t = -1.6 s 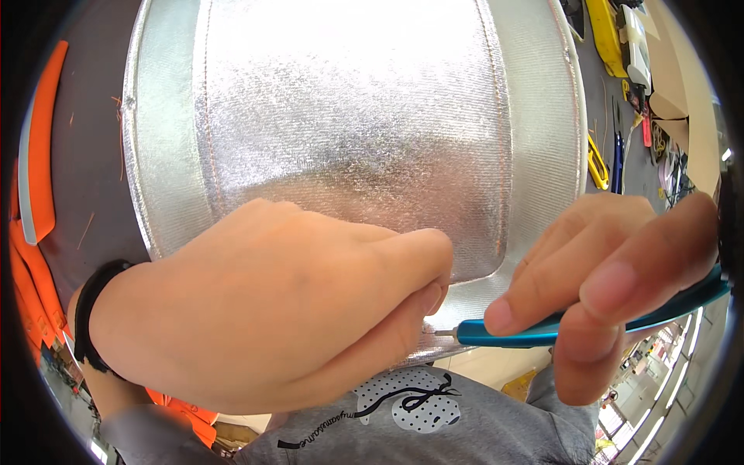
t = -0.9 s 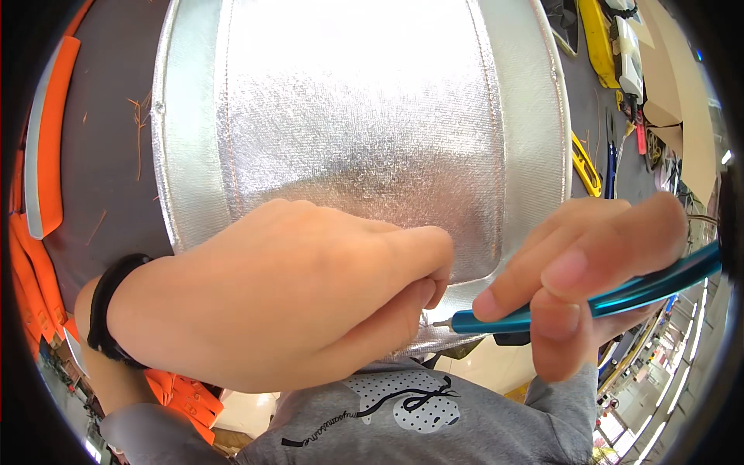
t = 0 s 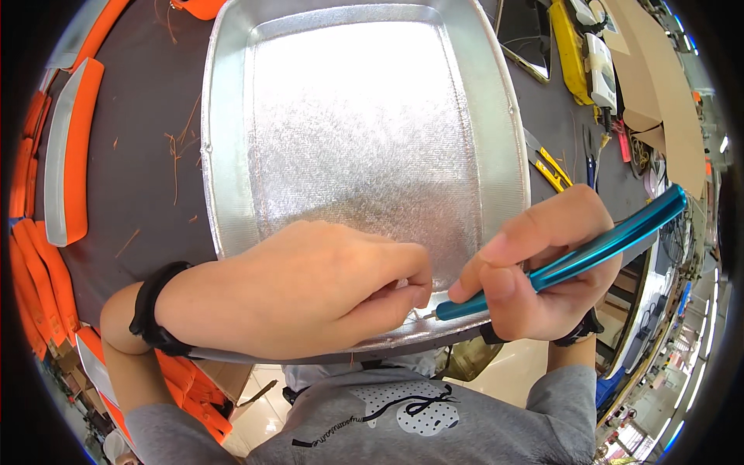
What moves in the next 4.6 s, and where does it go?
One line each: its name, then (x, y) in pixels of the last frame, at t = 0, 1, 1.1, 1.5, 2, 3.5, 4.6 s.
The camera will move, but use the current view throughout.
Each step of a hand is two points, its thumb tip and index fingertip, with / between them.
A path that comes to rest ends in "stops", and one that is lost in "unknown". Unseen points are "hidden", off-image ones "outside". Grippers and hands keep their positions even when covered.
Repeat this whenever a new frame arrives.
left hand: (405, 305)/(420, 282) (400, 321)/(411, 291) (402, 321)/(414, 289) (404, 321)/(421, 286) (402, 323)/(420, 290) (389, 305)/(416, 270) (403, 306)/(394, 289)

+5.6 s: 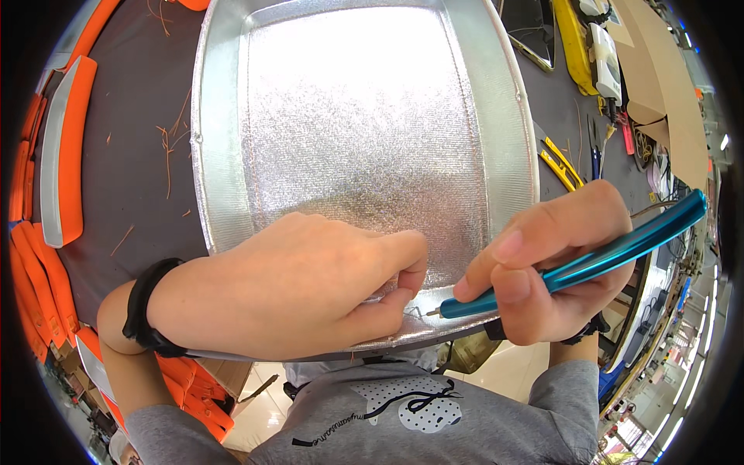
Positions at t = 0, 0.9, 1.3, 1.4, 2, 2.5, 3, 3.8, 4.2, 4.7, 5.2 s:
orange fabric tray with silver lining: (360, 146) (370, 109) outside hidden hidden outside outside outside outside outside outside
metallic blue thread burner pen: (587, 265) (566, 162) hidden hidden hidden hidden hidden hidden hidden hidden hidden
left hand: (398, 302)/(403, 277) (272, 41)/(275, 54) unknown
right hand: (501, 287)/(529, 231) (543, 140)/(530, 132) unknown

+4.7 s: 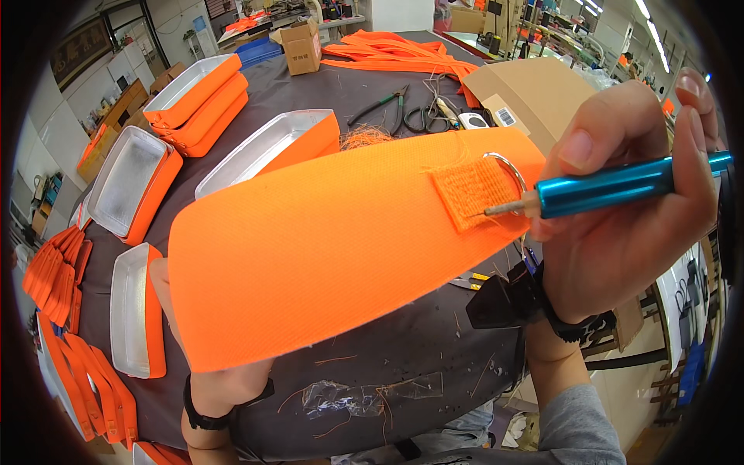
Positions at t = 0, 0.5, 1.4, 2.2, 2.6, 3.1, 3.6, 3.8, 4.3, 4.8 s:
orange fabric tray with silver lining: (349, 242) (349, 242) (348, 242) (299, 218) (358, 323) (336, 373) (345, 353) (335, 328) (328, 323) (334, 347)
metallic blue thread burner pen: (628, 183) (630, 177) (628, 178) (671, 159) (633, 109) (505, 232) (453, 294) (444, 293) (433, 304) (446, 275)
left hand: (240, 318)/(233, 291) (238, 316)/(231, 293) (250, 328)/(254, 315) (202, 251)/(192, 202) (281, 283)/(267, 268) (286, 325)/(284, 298) (320, 296)/(330, 267) (315, 290)/(322, 260) (313, 285)/(320, 256) (319, 274)/(324, 250)
right hand: (628, 162)/(690, 92) (659, 154)/(687, 76) (638, 158)/(673, 85) (692, 126)/(667, 90) (665, 86)/(638, 75) (511, 184)/(486, 162) (466, 273)/(460, 238) (460, 283)/(453, 245) (448, 320)/(439, 293) (462, 256)/(447, 259)

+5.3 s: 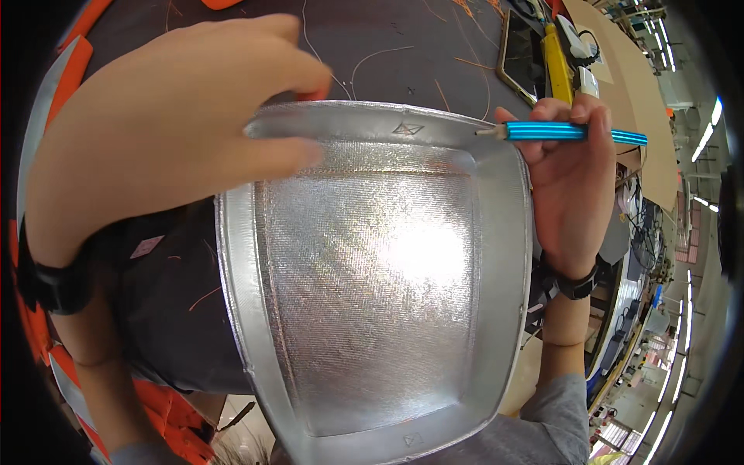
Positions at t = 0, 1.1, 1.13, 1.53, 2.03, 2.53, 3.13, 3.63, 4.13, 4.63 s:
orange fabric tray with silver lining: (374, 273) (370, 259) (369, 259) (370, 256) (371, 259) (373, 257) (381, 271) (376, 280) (373, 278) (370, 276)
metallic blue thread burner pen: (570, 131) (570, 163) (569, 164) (569, 164) (565, 166) (568, 164) (576, 179) (562, 222) (574, 186) (556, 193)
left hand: (288, 136)/(296, 96) (375, 142)/(355, 118) (374, 141)/(355, 119) (367, 138)/(355, 118) (360, 143)/(353, 116) (375, 142)/(358, 118) (380, 154)/(363, 122) (386, 153)/(362, 118) (386, 145)/(363, 117) (376, 143)/(361, 116)
right hand: (606, 112)/(577, 120) (622, 146)/(588, 128) (622, 146)/(588, 127) (623, 146)/(589, 133) (616, 147)/(584, 150) (620, 148)/(585, 152) (601, 183)/(574, 165) (561, 263)/(557, 227) (603, 192)/(580, 172) (568, 206)/(548, 176)

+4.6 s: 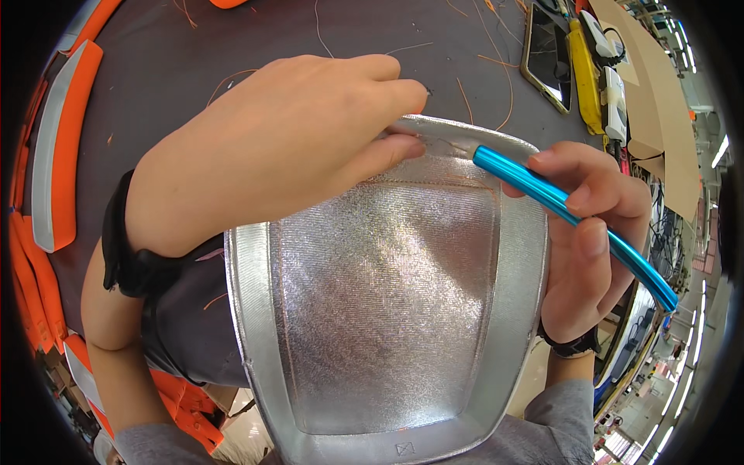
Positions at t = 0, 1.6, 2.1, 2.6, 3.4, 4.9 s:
metallic blue thread burner pen: (579, 214) (545, 218) (543, 218) (543, 217) (556, 217) (547, 219)
right hand: (590, 230)/(573, 195) (548, 230)/(546, 200) (549, 227)/(545, 200) (550, 230)/(544, 200) (583, 229)/(566, 198) (565, 232)/(550, 203)

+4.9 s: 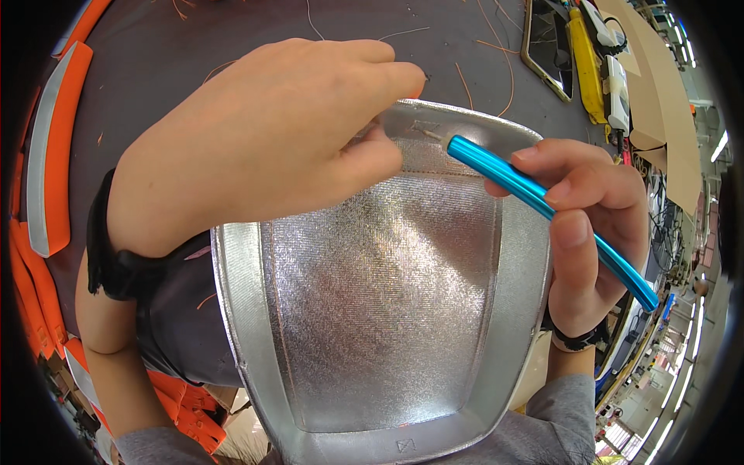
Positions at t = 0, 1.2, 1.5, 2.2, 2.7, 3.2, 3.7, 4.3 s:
metallic blue thread burner pen: (556, 209) (554, 207) (553, 207) (554, 208) (561, 204) (563, 208) (567, 210) (571, 215)
right hand: (576, 223)/(559, 192) (573, 224)/(556, 192) (574, 221)/(556, 191) (575, 219)/(557, 188) (595, 220)/(568, 187) (600, 221)/(572, 191) (606, 223)/(578, 189) (612, 225)/(588, 192)

